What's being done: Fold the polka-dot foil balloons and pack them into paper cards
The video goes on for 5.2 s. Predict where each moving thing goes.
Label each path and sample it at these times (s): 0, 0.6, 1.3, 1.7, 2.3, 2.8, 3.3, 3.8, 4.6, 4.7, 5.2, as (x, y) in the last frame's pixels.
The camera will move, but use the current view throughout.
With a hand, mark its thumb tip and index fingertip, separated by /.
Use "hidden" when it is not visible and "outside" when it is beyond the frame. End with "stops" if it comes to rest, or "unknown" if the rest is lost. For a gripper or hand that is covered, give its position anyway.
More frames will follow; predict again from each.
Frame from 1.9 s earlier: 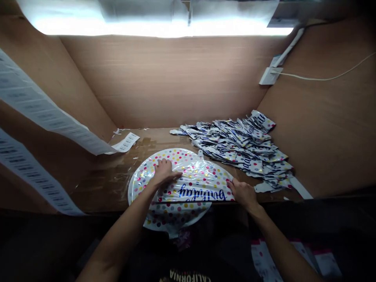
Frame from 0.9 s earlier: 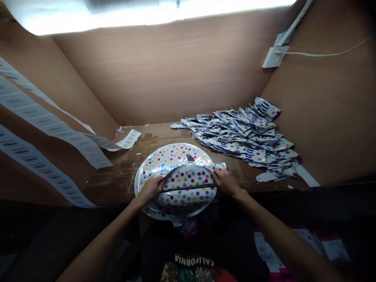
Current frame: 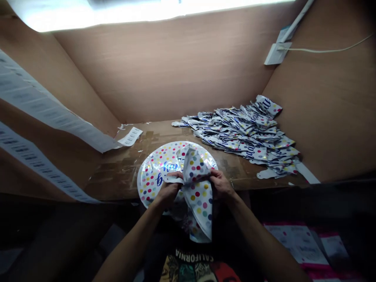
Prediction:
polka-dot foil birthday balloon: (198, 188) (200, 190) (196, 191) (242, 98) hidden hidden hidden hidden hidden hidden hidden
polka-dot foil birthday balloon: (167, 168) (167, 168) (167, 168) (167, 168) (174, 175) (176, 182) (175, 169) (181, 156) (203, 182) (205, 174) (192, 178)
left hand: (186, 181)/(185, 180) (196, 193)/(196, 190) (193, 181)/(188, 190) (176, 191)/(176, 190) (174, 180)/(170, 185) (165, 190)/(166, 174) (153, 187)/(159, 178) (164, 162)/(163, 155) (190, 168)/(185, 168) (188, 163)/(183, 164) (169, 194)/(174, 194)
right hand: (205, 177)/(202, 176) (209, 173)/(204, 172) (202, 182)/(203, 184) (253, 94)/(249, 100) (186, 194)/(187, 188) (188, 163)/(196, 166) (213, 177)/(211, 178) unknown

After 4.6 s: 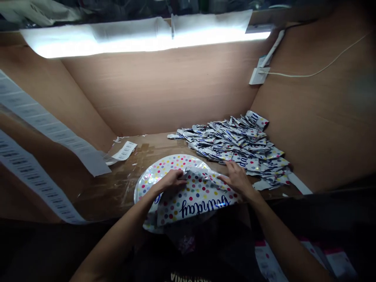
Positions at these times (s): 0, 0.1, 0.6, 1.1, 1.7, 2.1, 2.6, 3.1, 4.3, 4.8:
polka-dot foil birthday balloon: (197, 196) (198, 187) (187, 193) (188, 190) (191, 203) (194, 208) (188, 213) (183, 193) (235, 127) (235, 127)
polka-dot foil birthday balloon: (162, 174) (162, 174) (162, 174) (162, 174) (162, 174) (162, 174) (162, 174) (162, 174) (176, 180) (173, 179)
left hand: (185, 181)/(180, 181) (183, 176)/(178, 178) (163, 210)/(168, 210) (183, 185)/(179, 178) (184, 190)/(182, 190) (190, 206)/(190, 205) (181, 206)/(181, 207) (182, 199)/(185, 187) (180, 185)/(181, 174) (153, 198)/(164, 186)
right hand: (219, 175)/(222, 163) (213, 173)/(213, 152) (212, 202)/(208, 205) (208, 184)/(211, 185) (198, 185)/(195, 181) (201, 186)/(197, 185) (199, 204)/(197, 204) (185, 194)/(183, 178) (186, 201)/(189, 193) (189, 184)/(191, 181)

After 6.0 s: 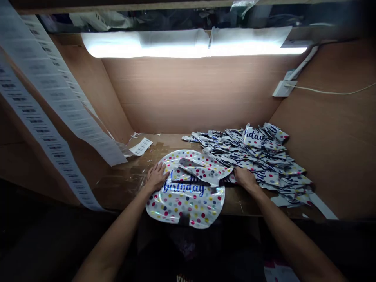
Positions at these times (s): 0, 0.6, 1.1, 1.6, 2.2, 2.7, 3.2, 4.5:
polka-dot foil birthday balloon: (206, 170) (213, 188) (225, 185) (209, 167) (205, 190) (207, 194) (221, 213) outside
left hand: (168, 173)/(166, 166) (200, 180)/(192, 170) (202, 167)/(197, 170) (186, 175)/(189, 176) (175, 200)/(183, 199) (197, 186)/(192, 180) unknown
right hand: (232, 172)/(234, 174) (242, 185)/(244, 189) (236, 177)/(239, 165) (223, 171)/(217, 173) (229, 201)/(222, 200) (222, 188)/(226, 188) (217, 204)/(211, 199) (249, 253)/(248, 250)

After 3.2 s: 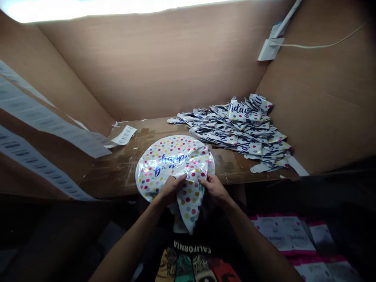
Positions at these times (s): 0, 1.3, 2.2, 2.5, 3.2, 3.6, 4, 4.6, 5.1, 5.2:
polka-dot foil birthday balloon: (192, 188) (215, 225) (217, 247) (216, 251) (239, 106) hidden hidden hidden hidden hidden
polka-dot foil birthday balloon: (169, 163) (169, 163) (169, 163) (169, 163) (169, 163) (169, 163) (178, 161) (174, 161) (172, 159) (177, 146)
right hand: (199, 179)/(196, 176) (226, 215)/(225, 214) (216, 237)/(215, 235) (221, 236)/(220, 237) (241, 102)/(243, 107) (196, 166)/(195, 164) (189, 179)/(192, 176) (182, 174)/(184, 179) (187, 155)/(193, 161) (195, 137)/(202, 143)

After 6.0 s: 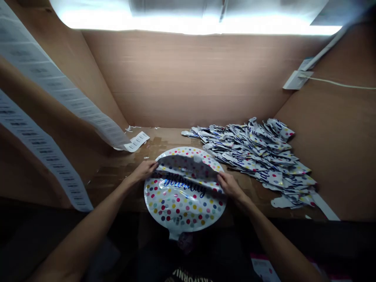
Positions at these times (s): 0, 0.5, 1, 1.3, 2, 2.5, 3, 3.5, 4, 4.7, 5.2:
polka-dot foil birthday balloon: (188, 168) (193, 165) (207, 194) (210, 191) (204, 199) (206, 194) (210, 201) (202, 208) (204, 215) (254, 137) hidden
polka-dot foil birthday balloon: (186, 201) (186, 201) (186, 201) (186, 201) (186, 201) (186, 201) (186, 201) (186, 201) (186, 201) (186, 201) (194, 180)
left hand: (159, 165)/(158, 170) (170, 160)/(170, 154) (180, 163)/(177, 160) (198, 177)/(193, 176) (177, 207)/(181, 209) (202, 189)/(198, 180) (208, 191)/(205, 188) (198, 190)/(200, 191) (198, 204)/(198, 206) (193, 209)/(199, 204) (195, 188)/(194, 189)
right hand: (216, 176)/(216, 182) (219, 167)/(220, 169) (247, 192)/(250, 193) (242, 185)/(247, 180) (231, 210)/(227, 209) (230, 193)/(232, 198) (220, 191)/(216, 188) (222, 192)/(220, 194) (219, 201)/(219, 202) (270, 135)/(265, 141) (205, 197)/(204, 186)

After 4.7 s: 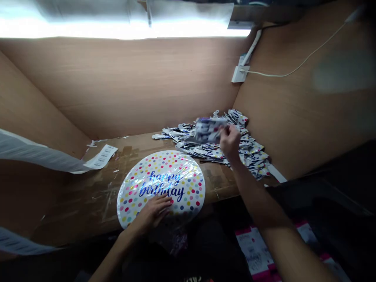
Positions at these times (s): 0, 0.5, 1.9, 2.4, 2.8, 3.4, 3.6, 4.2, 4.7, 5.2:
polka-dot foil birthday balloon: (162, 188) (162, 184) (163, 180) (162, 176) (161, 166) (190, 181) (190, 184) (198, 185) (176, 175) (176, 191)
left hand: (167, 212)/(174, 205) (169, 191)/(170, 192) (144, 202)/(151, 190) (127, 186)/(133, 185) (137, 173)/(137, 168) (156, 186)/(157, 167) (174, 175)/(166, 166) (181, 170)/(174, 174) (148, 182)/(149, 184) (147, 201)/(148, 207)
right hand: (219, 127)/(218, 133) (178, 197)/(177, 187) (173, 184)/(175, 185) (195, 170)/(193, 172) (188, 164)/(191, 166) (222, 181)/(226, 183) (223, 183)/(226, 186) (224, 179)/(227, 171) (204, 168)/(202, 168) (202, 185)/(203, 188)

